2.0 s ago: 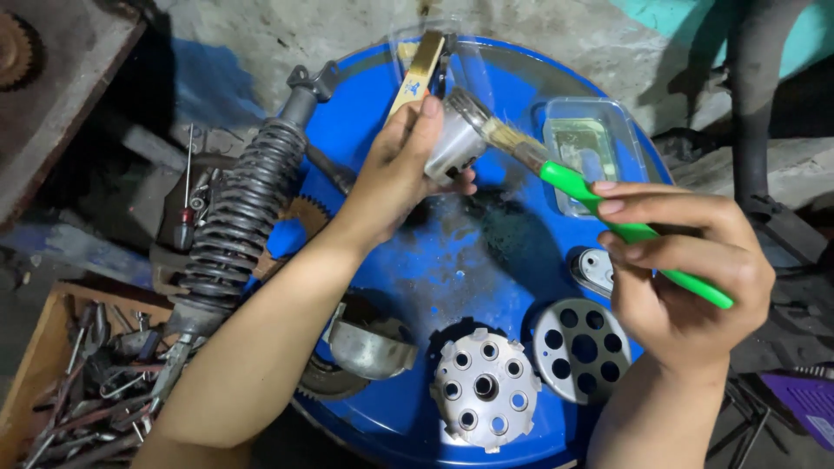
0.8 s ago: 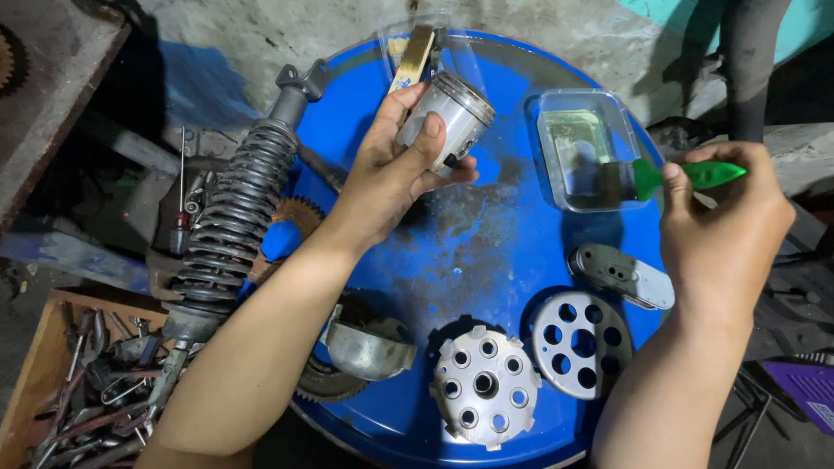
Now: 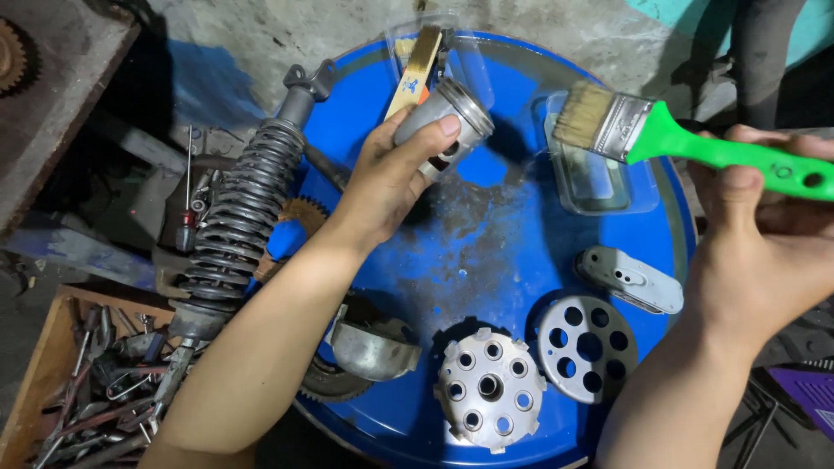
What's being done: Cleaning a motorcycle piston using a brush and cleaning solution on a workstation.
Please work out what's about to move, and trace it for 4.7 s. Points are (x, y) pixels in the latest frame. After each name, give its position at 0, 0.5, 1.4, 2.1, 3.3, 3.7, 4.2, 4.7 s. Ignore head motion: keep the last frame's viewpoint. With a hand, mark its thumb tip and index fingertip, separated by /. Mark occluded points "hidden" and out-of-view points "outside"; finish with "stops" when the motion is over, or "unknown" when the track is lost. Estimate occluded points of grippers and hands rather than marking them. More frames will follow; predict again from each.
silver metal piston: (444, 125) (464, 152) (458, 146) (442, 123) (444, 127) (439, 130) (454, 128) (451, 133)
green-handled paintbrush: (693, 147) (612, 186) (585, 206) (588, 209) (578, 211) (578, 205) (594, 196) (593, 195)
left hand: (451, 129)/(459, 100) (471, 138)/(494, 128) (488, 165)/(477, 94) (476, 150)/(447, 71) (481, 159)/(457, 77) (435, 107)/(456, 95) (429, 106)/(458, 95) (447, 137)/(467, 109)
right hand: (749, 159)/(789, 147) (643, 206)/(705, 221) (604, 236)/(637, 254) (607, 235)/(650, 250) (596, 250)/(615, 271) (593, 257)/(611, 268) (610, 237)/(637, 249) (600, 233)/(625, 245)

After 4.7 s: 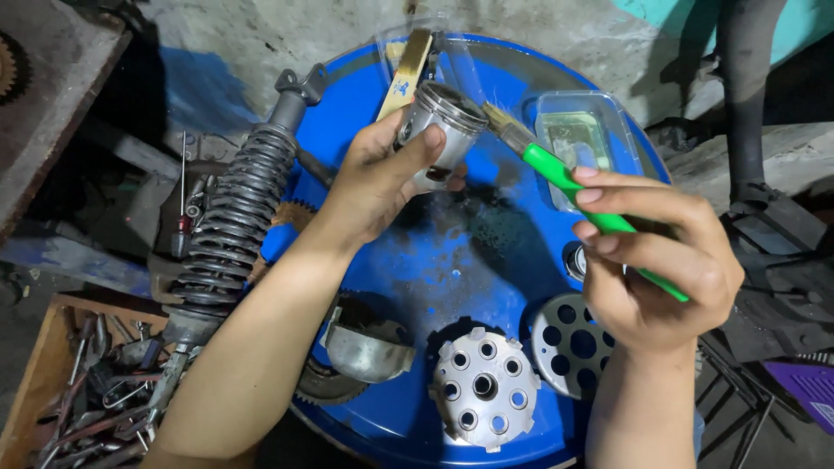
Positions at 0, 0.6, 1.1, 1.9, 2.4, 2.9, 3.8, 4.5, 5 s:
silver metal piston: (440, 133) (446, 142) (437, 132) (450, 146) (434, 124) (446, 144) (443, 134) (456, 145) (436, 130)
green-handled paintbrush: (579, 193) (562, 220) (573, 201) (564, 210) (584, 194) (573, 210) (596, 189) (582, 204) (586, 188)
left hand: (436, 137)/(456, 110) (452, 140)/(458, 109) (438, 122)/(439, 91) (459, 148)/(458, 111) (446, 145)/(443, 98) (455, 135)/(473, 129) (442, 134)/(456, 124) (429, 124)/(472, 146) (444, 132)/(440, 109)
right hand: (585, 230)/(610, 241) (578, 262)/(621, 302) (594, 252)/(613, 265) (578, 259)/(606, 280) (600, 228)/(630, 244) (589, 259)/(617, 292) (611, 214)/(644, 233) (603, 248)/(643, 266) (603, 213)/(639, 233)

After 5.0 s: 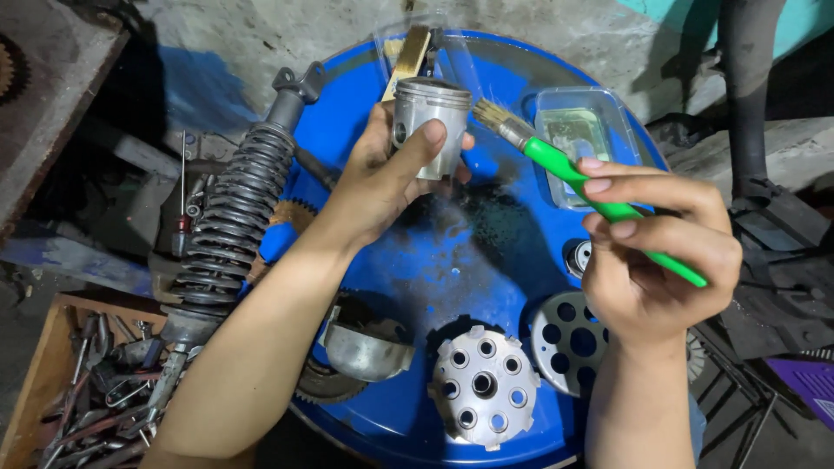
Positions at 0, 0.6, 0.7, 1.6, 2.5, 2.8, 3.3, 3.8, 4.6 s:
silver metal piston: (430, 129) (452, 146) (446, 138) (449, 146) (435, 125) (443, 137) (426, 124) (434, 126) (431, 130)
green-handled paintbrush: (581, 186) (562, 206) (570, 201) (576, 202) (581, 196) (563, 207) (568, 198) (559, 204) (566, 203)
left hand: (438, 131)/(434, 108) (437, 133)/(443, 163) (426, 118)/(450, 142) (482, 167)/(471, 115) (406, 94)/(445, 95) (411, 98)/(457, 122) (438, 136)/(453, 128) (419, 105)/(456, 103) (410, 117)/(443, 93)
right hand: (598, 211)/(634, 231) (578, 258)/(613, 276) (594, 249)/(625, 269) (604, 242)/(640, 254) (596, 237)/(618, 253) (578, 259)/(609, 284) (585, 247)/(608, 266) (562, 240)/(584, 258) (588, 204)/(640, 222)

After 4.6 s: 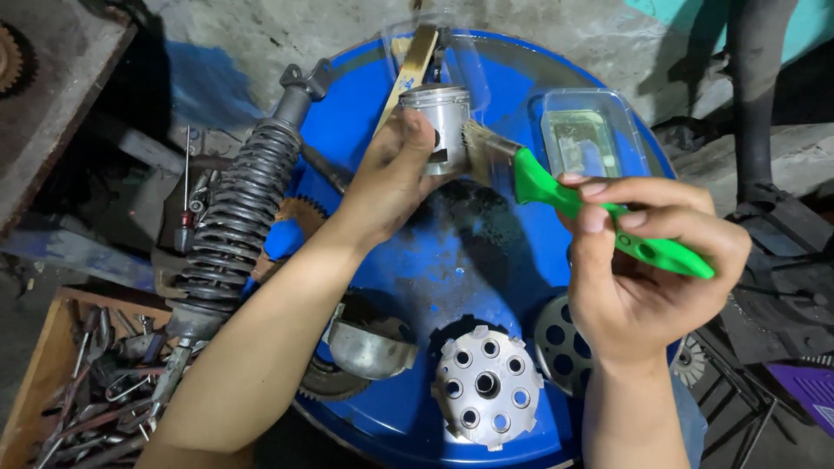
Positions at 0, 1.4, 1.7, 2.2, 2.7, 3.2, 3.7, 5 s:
silver metal piston: (437, 129) (452, 141) (447, 149) (457, 149) stops
green-handled paintbrush: (573, 203) (567, 209) (586, 202) (610, 194) (615, 194) (573, 214) (616, 191) (581, 203)
left hand: (417, 116)/(449, 93) (402, 109)/(462, 108) (459, 149)/(450, 118) (463, 143)/(462, 116) (452, 144)/(468, 109) (451, 144)/(465, 107) (446, 140)/(467, 106) (478, 171)/(469, 112)
right hand: (595, 205)/(648, 223) (602, 205)/(665, 222) (636, 194)/(699, 212) (642, 192)/(700, 215) (660, 191)/(721, 215) (601, 219)/(637, 257) (630, 204)/(689, 235) (580, 241)/(595, 263)

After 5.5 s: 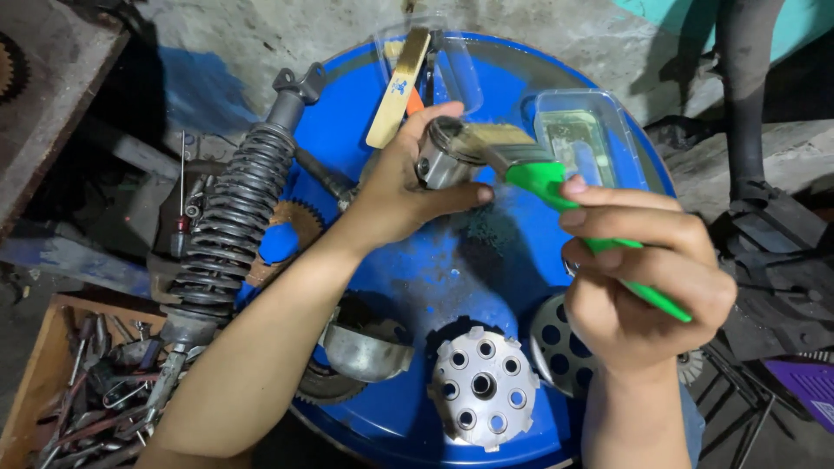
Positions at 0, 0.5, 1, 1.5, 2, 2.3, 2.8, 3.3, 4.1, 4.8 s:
silver metal piston: (450, 154) (448, 150) (452, 161) (456, 170) (457, 167) (450, 160) (454, 163) (452, 168) (436, 131) (428, 128)
green-handled paintbrush: (568, 202) (586, 190) (553, 224) (597, 196) (603, 191) (557, 218) (585, 202) (551, 213) (589, 222) (607, 207)
left hand: (487, 192)/(462, 108) (481, 189)/(441, 85) (472, 197)/(447, 87) (458, 199)/(458, 89) (483, 200)/(448, 84) (465, 194)/(442, 82) (461, 199)/(448, 103) (467, 196)/(445, 137) (465, 176)/(432, 98) (462, 172)/(427, 103)
right hand: (572, 246)/(596, 272) (587, 210)/(634, 231) (574, 261)/(623, 262) (649, 183)/(704, 192) (634, 187)/(691, 200) (581, 241)/(636, 251) (623, 199)/(682, 210) (565, 245)/(603, 262) (608, 263)/(661, 280) (653, 224)/(716, 234)

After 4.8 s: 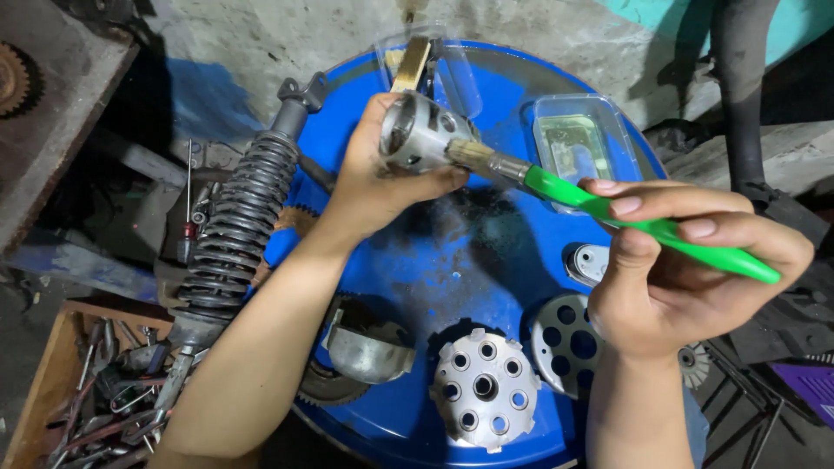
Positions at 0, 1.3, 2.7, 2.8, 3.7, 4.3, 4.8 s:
silver metal piston: (427, 134) (437, 142) (442, 143) (444, 137) (442, 150) (453, 162) (458, 177)
green-handled paintbrush: (599, 208) (592, 192) (594, 194) (607, 195) (598, 201) (581, 232) (565, 220)
left hand: (461, 176)/(426, 110) (454, 168)/(465, 114) (469, 177)/(422, 122) (467, 175)/(426, 116) (474, 188)/(440, 118) (476, 202)/(460, 132) (481, 214)/(472, 151)
right hand: (644, 224)/(704, 233) (642, 188)/(698, 216) (632, 195)/(695, 210) (652, 192)/(714, 211) (636, 240)/(697, 277) (593, 281)/(673, 282) (574, 275)/(629, 265)

